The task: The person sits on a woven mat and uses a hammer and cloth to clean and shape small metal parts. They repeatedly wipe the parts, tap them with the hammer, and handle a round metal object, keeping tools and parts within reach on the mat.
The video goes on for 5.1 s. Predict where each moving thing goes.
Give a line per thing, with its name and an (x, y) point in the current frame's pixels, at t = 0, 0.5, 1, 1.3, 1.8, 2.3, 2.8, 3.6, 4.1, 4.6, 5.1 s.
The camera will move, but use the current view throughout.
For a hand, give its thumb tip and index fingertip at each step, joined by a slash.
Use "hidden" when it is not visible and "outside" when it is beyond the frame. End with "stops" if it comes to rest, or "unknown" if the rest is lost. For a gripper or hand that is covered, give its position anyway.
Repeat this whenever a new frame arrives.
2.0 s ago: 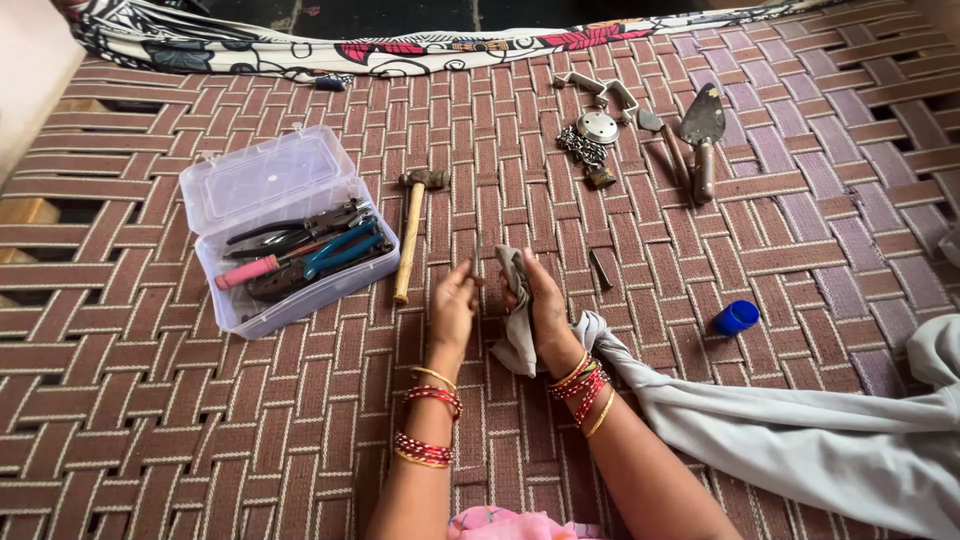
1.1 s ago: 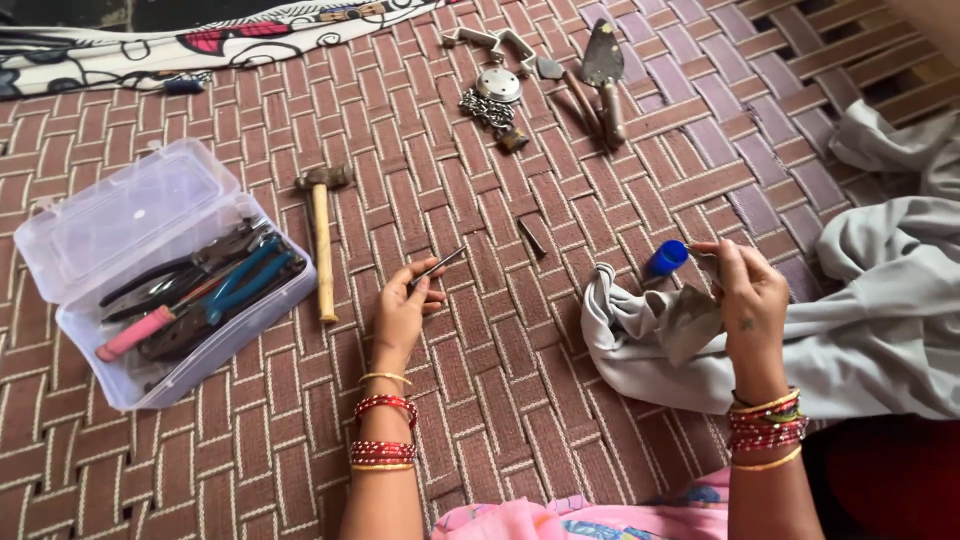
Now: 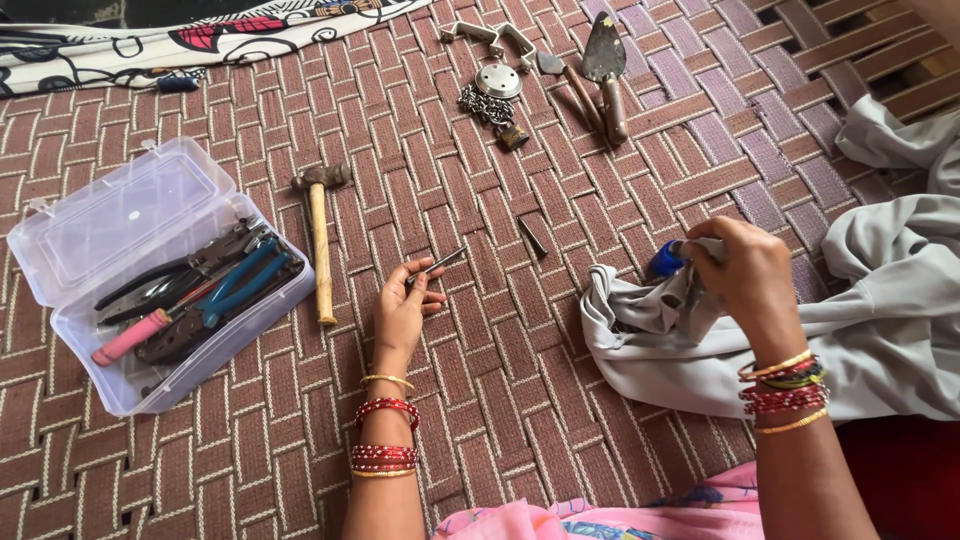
light grey cloth: (833, 342) (847, 341) (810, 348) (763, 356) (723, 362) (723, 357) (722, 361) (707, 360) stops
long thin metal rod: (435, 267) (438, 265) (456, 267) (452, 268) (452, 279) (454, 274) (453, 273) (443, 281) (456, 267) (446, 272) (438, 275)
left hand: (424, 273)/(434, 262) (426, 274)/(435, 263) (436, 276)/(442, 263) (431, 279)/(438, 273) (445, 293)/(446, 290) (441, 291)/(446, 289) (442, 289)/(445, 290) (443, 286)/(446, 284) (434, 277)/(430, 296) (416, 277)/(434, 306) (409, 272)/(430, 306)
right hand: (687, 247)/(694, 234) (716, 245)/(714, 237) (606, 279)/(597, 270) (484, 255)/(479, 246) (461, 278)/(459, 271) (510, 246)/(501, 231) (525, 292)/(558, 282) (464, 284)/(457, 265) (451, 289)/(445, 276) (462, 272)/(461, 259) (458, 283)/(457, 271)

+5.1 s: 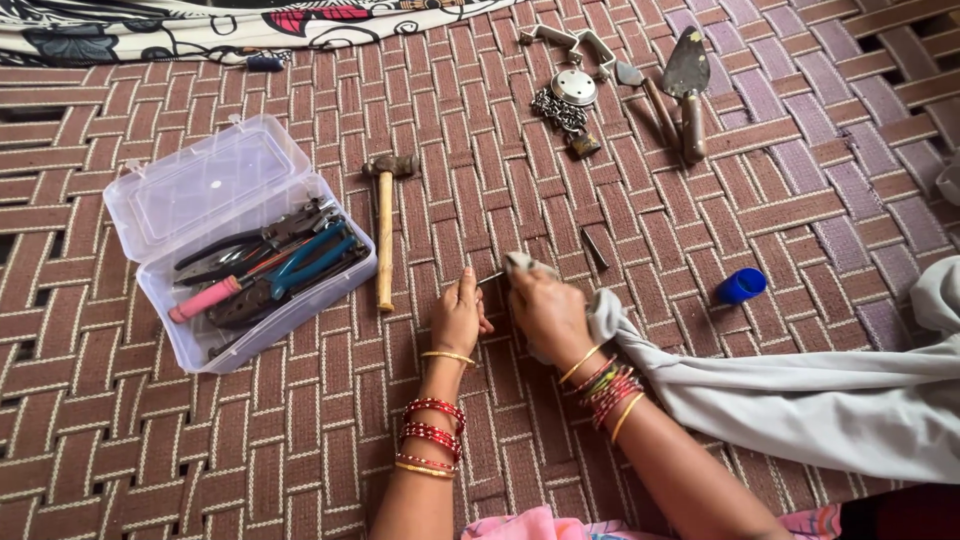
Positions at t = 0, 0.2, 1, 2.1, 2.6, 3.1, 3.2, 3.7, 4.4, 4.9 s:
long thin metal rod: (494, 278) (511, 270) (518, 268) (503, 274) (510, 272) (517, 266) stops
left hand: (466, 272)/(483, 307) (469, 271)/(479, 308) (477, 274)/(476, 283) (482, 289)/(486, 282) (484, 287)/(484, 277) (475, 286)/(477, 273) (479, 289)/(479, 277) (482, 287)/(477, 278) (468, 268)/(478, 304) (472, 272)/(479, 304)
right hand: (515, 287)/(515, 275) (498, 305)/(497, 292) (500, 304)/(503, 290) (529, 277)/(528, 264) (512, 294)/(512, 278) (498, 300)/(499, 288) (499, 298)/(500, 285) (504, 297)/(505, 279) (499, 304)/(500, 285) (511, 303)/(505, 291)

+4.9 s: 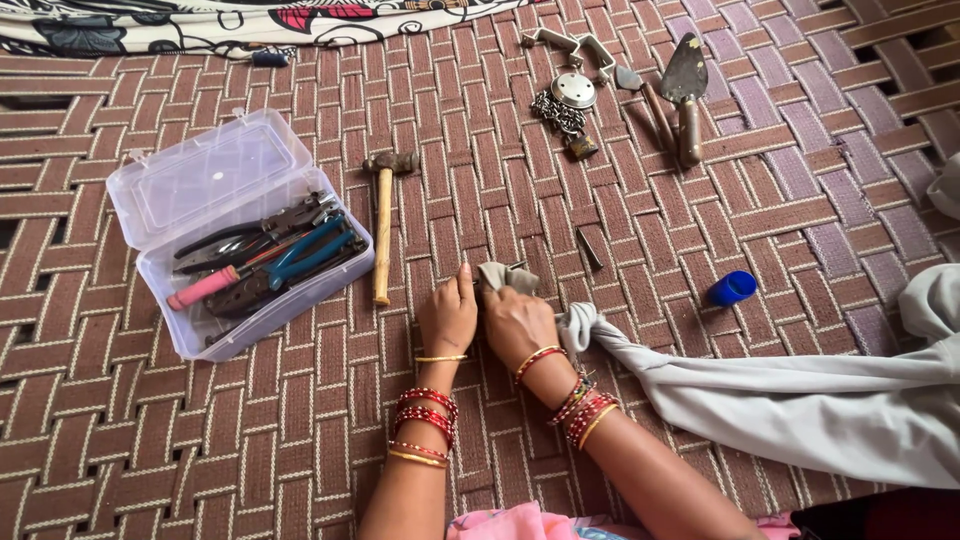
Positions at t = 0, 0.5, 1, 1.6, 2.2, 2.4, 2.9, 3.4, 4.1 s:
long thin metal rod: (510, 267) (485, 279) (491, 277) (514, 243) (543, 237) (532, 246) (527, 240) (530, 260) (534, 288)
left hand: (464, 268)/(470, 300) (469, 271)/(468, 311) (473, 273)/(472, 310) (493, 274)/(499, 281) (535, 301)/(536, 291) (517, 287)/(537, 306) (518, 285)/(530, 294) (542, 291)/(539, 308) (532, 296)/(531, 302)
right hand: (502, 300)/(497, 288) (514, 297)/(511, 288) (525, 298)/(527, 290) (534, 263)/(508, 243) (540, 254)/(525, 258) (534, 256)/(513, 253) (528, 260)/(514, 257) (564, 240)/(552, 240) (566, 235)/(556, 242)

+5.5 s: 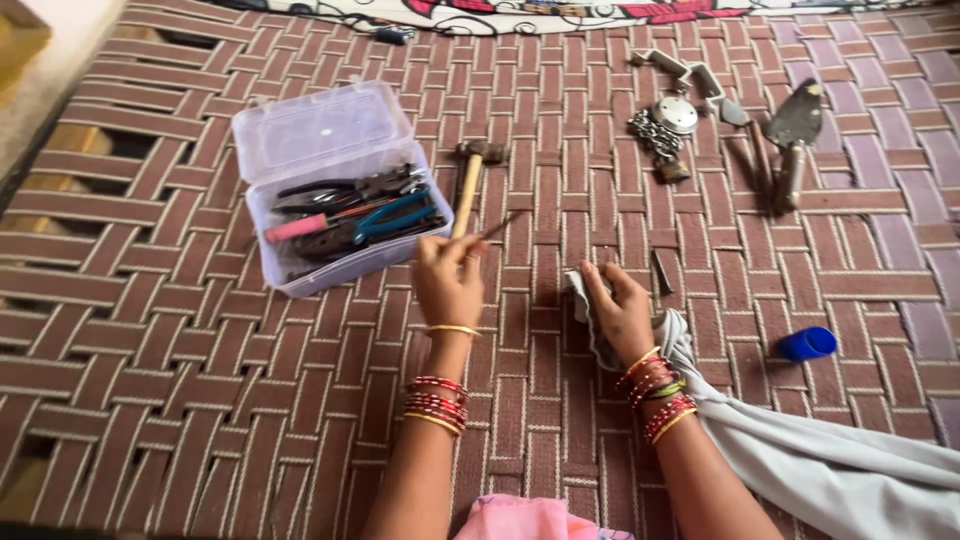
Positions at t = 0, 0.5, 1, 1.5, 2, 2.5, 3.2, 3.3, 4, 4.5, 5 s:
light grey cloth: (787, 457) (789, 453) (796, 457) (838, 482) (859, 480) (859, 482) (825, 468) stops
short flat metal chisel: (662, 272) (662, 272) (662, 272) (662, 272) (673, 249) (546, 239) (560, 250) (559, 249) (580, 265) (563, 267) (565, 268)
left hand: (486, 243)/(475, 242) (402, 237)/(394, 229) (402, 233)/(393, 232) (658, 258)/(643, 259) (680, 259)/(663, 264) (546, 255)/(557, 252) (552, 260)/(561, 246) (556, 261)/(560, 246) (566, 280)/(573, 268) (565, 264)/(574, 268) (557, 268)/(563, 264)
right hand: (586, 271)/(584, 281) (575, 279)/(588, 299) (575, 281)/(584, 297) (558, 318)/(571, 297) (539, 313)/(557, 298) (600, 282)/(608, 250) (609, 270)/(609, 246) (611, 265)/(608, 247) (595, 263)/(597, 250) (573, 275)/(574, 265) (572, 279)/(572, 266)

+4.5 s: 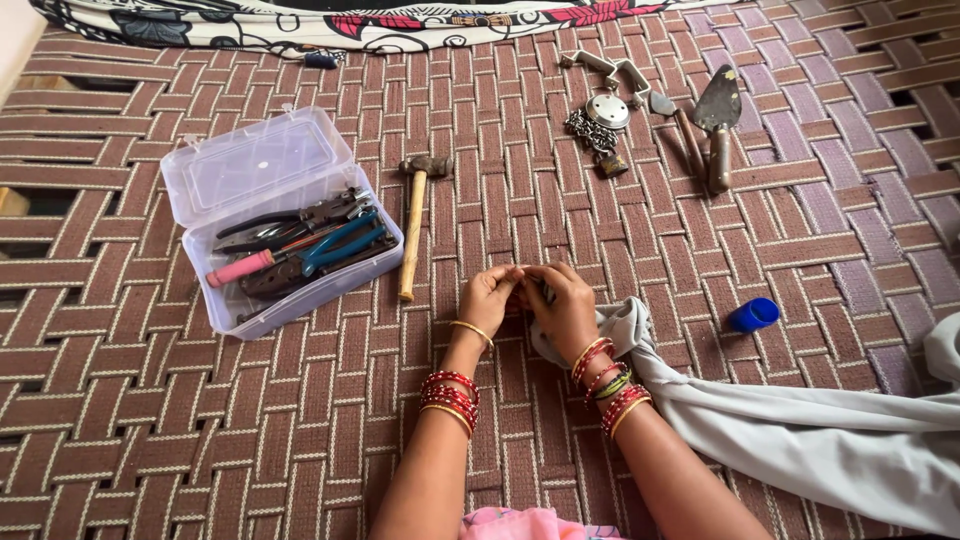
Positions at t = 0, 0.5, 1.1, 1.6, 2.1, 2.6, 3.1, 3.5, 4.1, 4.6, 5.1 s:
left hand: (522, 268)/(532, 270) (515, 273)/(521, 269) (515, 273)/(523, 270) (521, 272)/(521, 280) (520, 268)/(513, 283) (512, 264)/(513, 280) (509, 264)/(507, 281) (509, 264)/(507, 280) (509, 265)/(512, 288) (509, 264)/(514, 274) (510, 266)/(509, 281)

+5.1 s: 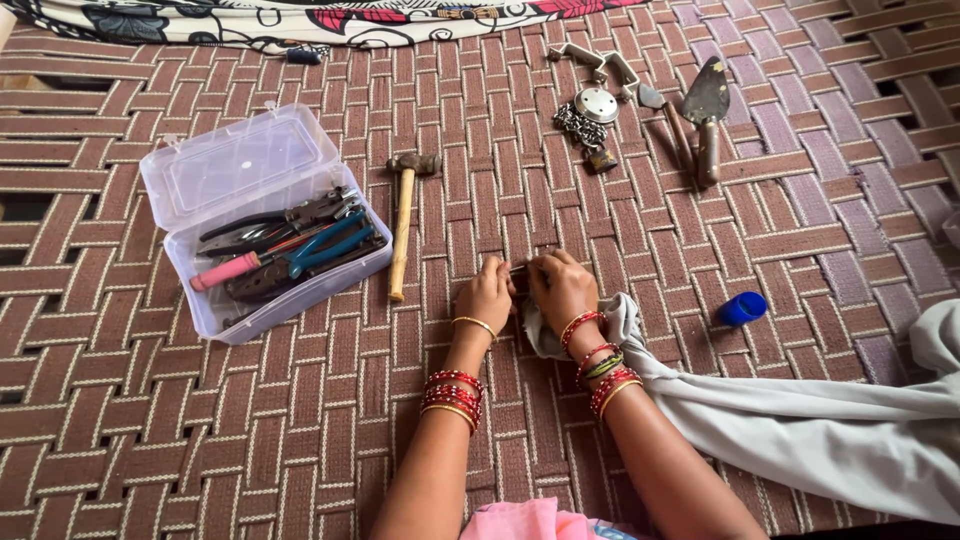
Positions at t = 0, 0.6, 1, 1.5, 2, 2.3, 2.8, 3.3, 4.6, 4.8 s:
short flat metal chisel: (518, 268) (513, 252) (495, 237) (503, 260) hidden hidden hidden (491, 285) hidden hidden
left hand: (506, 264)/(505, 280) (502, 259)/(503, 268) (492, 258)/(497, 267) (518, 258)/(511, 262) (528, 278)/(544, 289) (525, 256)/(538, 278) (512, 258)/(513, 298) (511, 288)/(517, 316) (559, 295)/(564, 313) (565, 303)/(560, 312)
right hand: (533, 266)/(537, 261) (559, 257)/(566, 231) (544, 286)/(579, 286) (600, 244)/(582, 246) (541, 271)/(537, 255) (538, 271)/(541, 249) (536, 282)/(539, 259) (559, 264)/(551, 245) (574, 256)/(562, 253) (573, 260)/(569, 257)

